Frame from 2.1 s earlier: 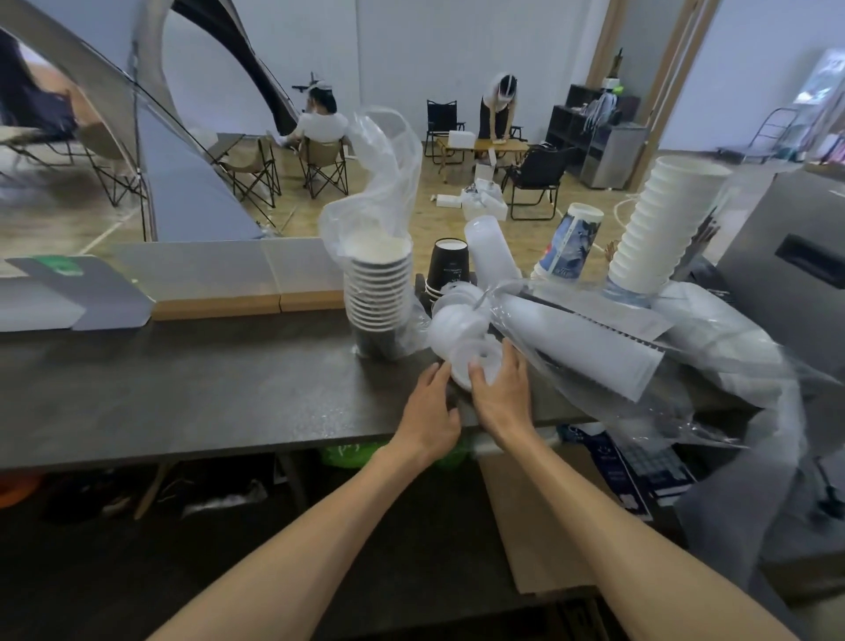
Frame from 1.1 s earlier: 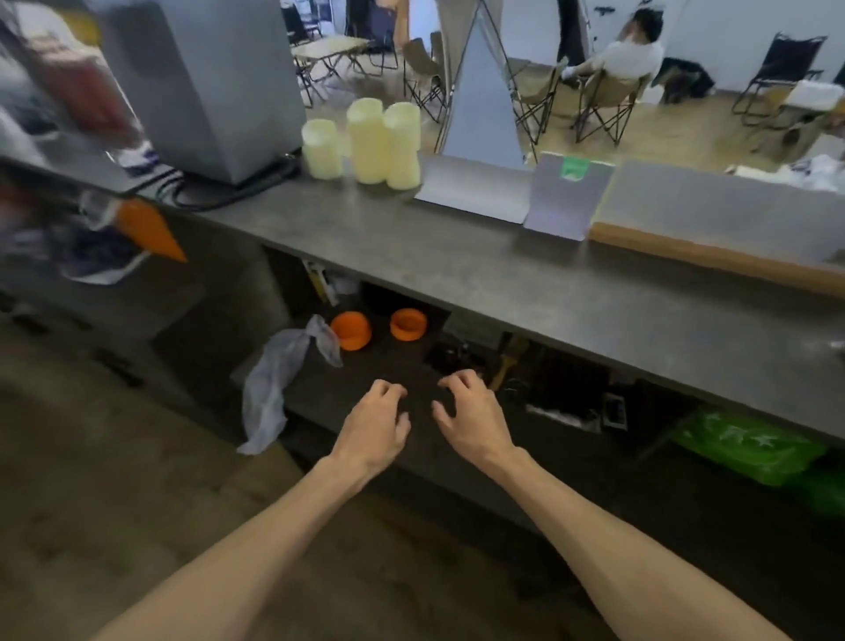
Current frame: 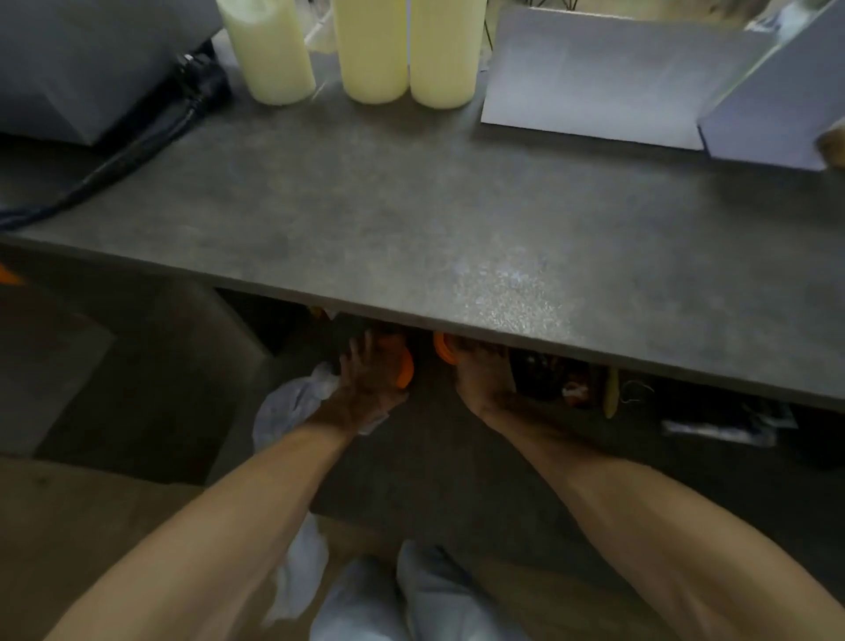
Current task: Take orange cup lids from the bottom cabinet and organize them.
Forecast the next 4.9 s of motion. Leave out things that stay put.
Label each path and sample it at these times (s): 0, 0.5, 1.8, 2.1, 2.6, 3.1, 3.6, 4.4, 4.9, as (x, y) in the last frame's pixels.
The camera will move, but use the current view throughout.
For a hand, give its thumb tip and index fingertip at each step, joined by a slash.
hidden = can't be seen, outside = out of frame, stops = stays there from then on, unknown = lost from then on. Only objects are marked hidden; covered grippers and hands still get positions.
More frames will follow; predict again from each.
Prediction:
stack of orange cup lids: (396, 366) (435, 419) (540, 505) (550, 572) outside outside outside outside (442, 585)
stack of orange cup lids: (445, 348) (469, 407) (702, 530) (702, 530) (702, 530) (702, 530) hidden hidden hidden
single orange cup lid: hidden hidden hidden hidden outside outside outside (432, 621) (431, 578)
left hand: (407, 397)/(396, 332) (409, 466)/(397, 411) (551, 521)/(549, 488) (565, 603)/(572, 563) outside outside outside (417, 631)/(449, 622) (422, 593)/(450, 566)
right hand: (457, 363)/(447, 338) (465, 467)/(453, 431) (608, 576)/(607, 553) outside/(609, 632) outside outside outside outside (426, 613)/(464, 589)

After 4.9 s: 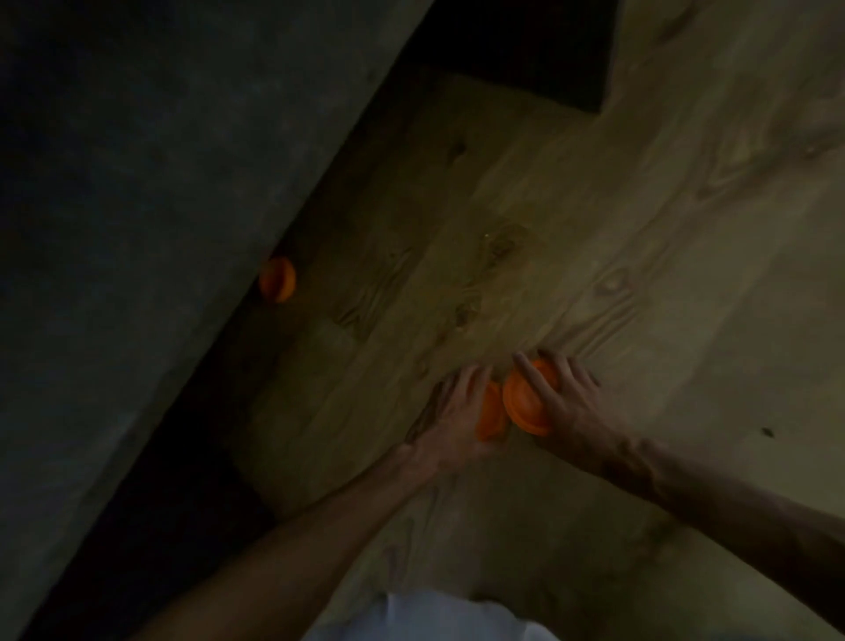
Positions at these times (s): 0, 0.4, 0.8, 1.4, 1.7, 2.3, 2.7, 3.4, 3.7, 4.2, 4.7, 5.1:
stack of orange cup lids: (531, 395) (511, 398) (508, 394) (514, 388) (499, 364) (497, 359) (497, 361) (605, 387) (615, 399) (614, 396) hidden hidden
single orange cup lid: (487, 411) (480, 415) (423, 372) (423, 372) (423, 372) (423, 372) (423, 372) (423, 372) hidden hidden hidden hidden
single orange cup lid: (277, 279) (277, 279) (277, 279) (277, 279) (277, 279) (277, 279) (284, 282) (467, 354) (542, 381) (534, 376) hidden hidden
left hand: (501, 440)/(483, 365) (499, 441)/(483, 373) (386, 363)/(368, 325) (353, 362)/(329, 324) (346, 358)/(318, 325) (329, 330)/(303, 312) (335, 326)/(308, 304) (483, 445)/(489, 388) (522, 451)/(528, 421) (544, 413)/(541, 338) unknown
right hand: (535, 449)/(523, 353) (514, 446)/(511, 353) (470, 449)/(462, 379) (452, 431)/(434, 401) (437, 395)/(430, 384) (444, 393)/(429, 376) (448, 400)/(427, 375) (528, 409)/(509, 373) (581, 433)/(582, 388) (588, 429)/(608, 337) unknown

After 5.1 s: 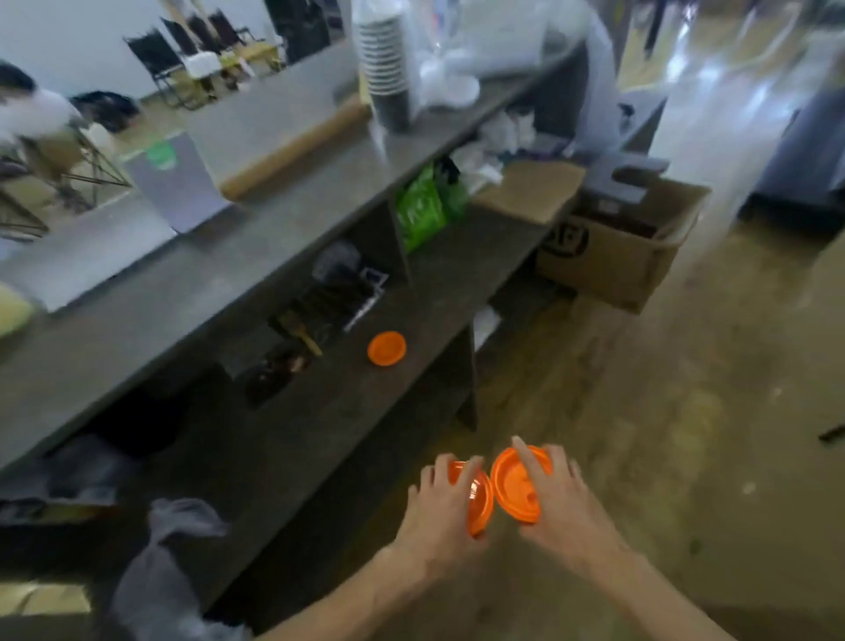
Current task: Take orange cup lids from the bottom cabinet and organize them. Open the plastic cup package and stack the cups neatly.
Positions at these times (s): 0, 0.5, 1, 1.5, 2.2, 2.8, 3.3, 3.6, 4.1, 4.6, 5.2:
stack of orange cup lids: (522, 482) (414, 364) (437, 337) (463, 299) (433, 105) (394, 125) stops
stack of orange cup lids: (387, 349) (387, 349) (392, 341) (414, 310) (386, 120) (358, 141) stops
single orange cup lid: (474, 497) (373, 363) hidden hidden hidden hidden hidden hidden hidden hidden hidden
stack of translucent plastic cups: (499, 50) (499, 50) (499, 50) (499, 50) (499, 50) (499, 50) (499, 50) (500, 49) (473, 77) (465, 81) (492, 63)
clear plastic bag with yellow and white label: (508, 40) (508, 40) (508, 40) (508, 40) (508, 40) (508, 40) (508, 40) (505, 48) (480, 69) (476, 76) (503, 64)
left hand: (493, 539)/(483, 453) (392, 393)/(369, 342) (408, 349)/(385, 315) (433, 317)/(408, 283) (411, 125)/(374, 92) (389, 147)/(345, 115) (522, 19)/(513, 10) (522, 4)/(508, 5) (488, 65)/(481, 33) (494, 65)/(482, 41) (537, 45)/(523, 33)
right hand: (518, 520)/(514, 431) (413, 395)/(408, 331) (434, 362)/(435, 310) (461, 320)/(459, 270) (443, 124)/(425, 73) (414, 137)/(395, 98) (517, 31)/(507, 33) (547, 21)/(532, 17) (518, 66)/(500, 32) (498, 74)/(482, 34) (532, 62)/(522, 19)

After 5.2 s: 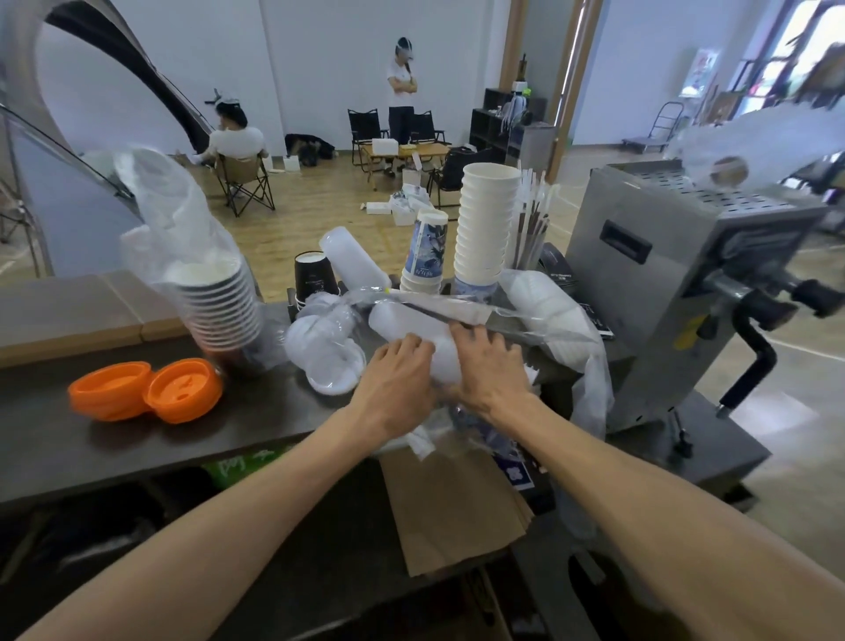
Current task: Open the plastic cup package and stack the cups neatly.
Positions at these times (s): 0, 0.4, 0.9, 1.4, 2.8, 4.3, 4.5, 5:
stack of translucent plastic cups: (429, 341) (441, 372) (465, 461) (408, 507) (294, 599) (322, 181) (327, 158) (302, 156)
clear plastic bag with yellow and white label: (438, 350) (448, 378) (439, 457) (406, 539) (335, 618) (315, 509) stops
left hand: (435, 382)/(429, 353) (390, 434)/(405, 433) (442, 629)/(490, 617) outside/(348, 637) outside (338, 201)/(299, 185) (331, 177)/(296, 160) (307, 171)/(271, 160)
right hand: (440, 389)/(457, 326) (483, 442)/(496, 361) (529, 562)/(534, 468) (454, 596)/(454, 511) outside/(328, 579) (306, 245)/(354, 193) (307, 218)/(352, 173) (292, 209)/(328, 168)

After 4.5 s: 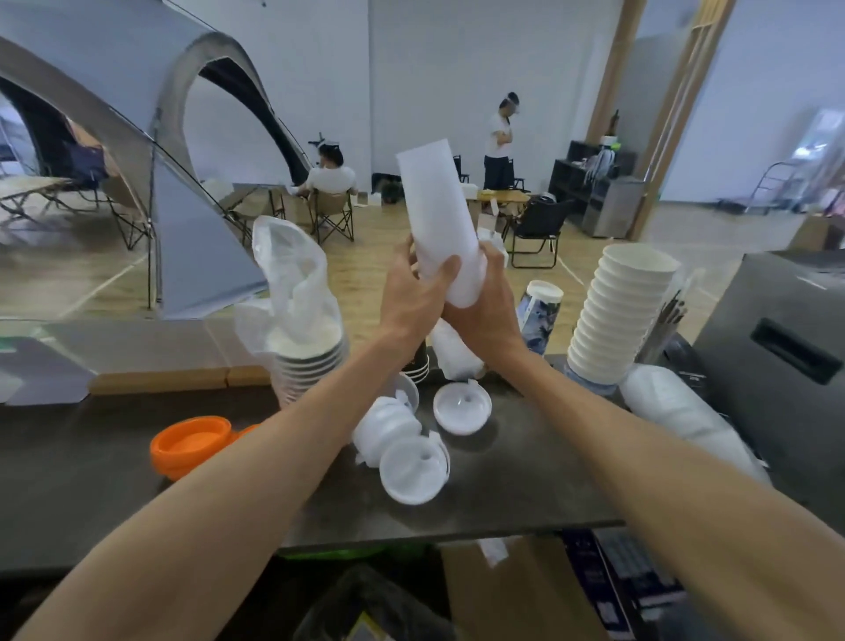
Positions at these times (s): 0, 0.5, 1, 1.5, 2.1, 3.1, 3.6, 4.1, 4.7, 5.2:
stack of translucent plastic cups: (441, 222) (411, 213) (441, 238) (477, 279) (475, 293) (474, 319) stops
stack of translucent plastic cups: hidden hidden hidden hidden hidden outside outside (566, 520) (511, 217) (500, 195)
clear plastic bag with yellow and white label: (370, 611) (370, 611) (370, 611) (370, 611) (370, 611) outside outside outside stops
left hand: (458, 255)/(419, 230) (426, 241)/(389, 224) (452, 266)/(420, 246) (474, 310)/(455, 279) (474, 340)/(457, 300) outside outside (555, 560)/(541, 466) (534, 161)/(496, 125) (525, 167)/(499, 128)
right hand: (422, 294)/(475, 247) (401, 277)/(443, 235) (425, 292)/(468, 256) (446, 328)/(487, 299) (479, 342)/(515, 309) outside outside (603, 511)/(583, 474) (488, 308)/(528, 210) (463, 259)/(506, 205)

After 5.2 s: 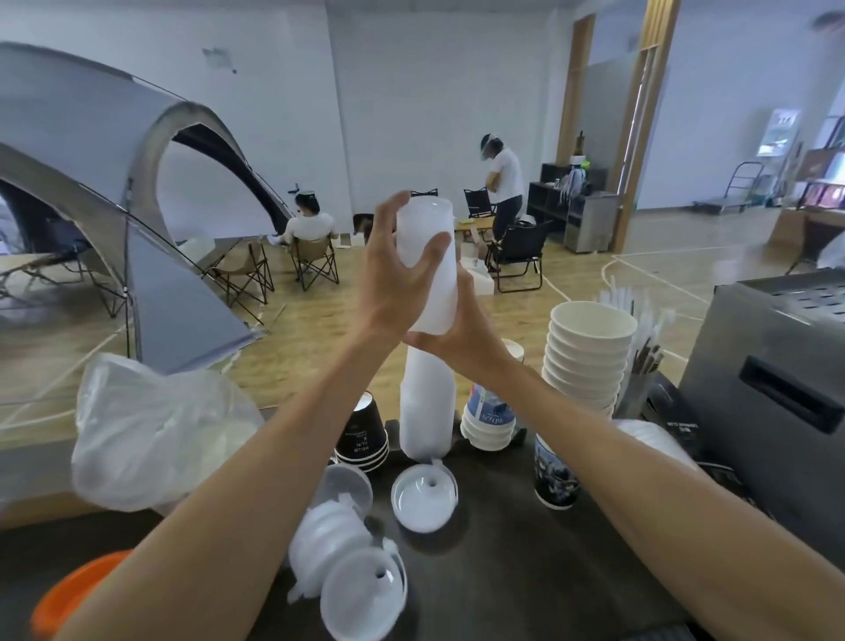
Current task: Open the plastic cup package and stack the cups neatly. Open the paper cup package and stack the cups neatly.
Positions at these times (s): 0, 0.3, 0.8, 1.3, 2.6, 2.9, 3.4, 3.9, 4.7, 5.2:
stack of translucent plastic cups: (426, 264) (423, 259) (424, 326) (422, 346) hidden hidden hidden hidden (412, 326) (412, 326)
stack of paper cups in plastic sleeve: (185, 443) (185, 443) (185, 443) (185, 443) (185, 443) (185, 443) (185, 443) (185, 443) (185, 443) (177, 512)
left hand: (444, 236)/(412, 196) (440, 224)/(406, 189) (438, 301)/(408, 272) (441, 405)/(414, 354) outside outside outside outside outside/(110, 536) (251, 506)/(225, 456)
right hand: (397, 337)/(440, 270) (397, 329)/(437, 265) (402, 385)/(440, 335) (418, 419)/(446, 402) outside outside outside outside outside/(178, 621) (148, 492)/(239, 403)

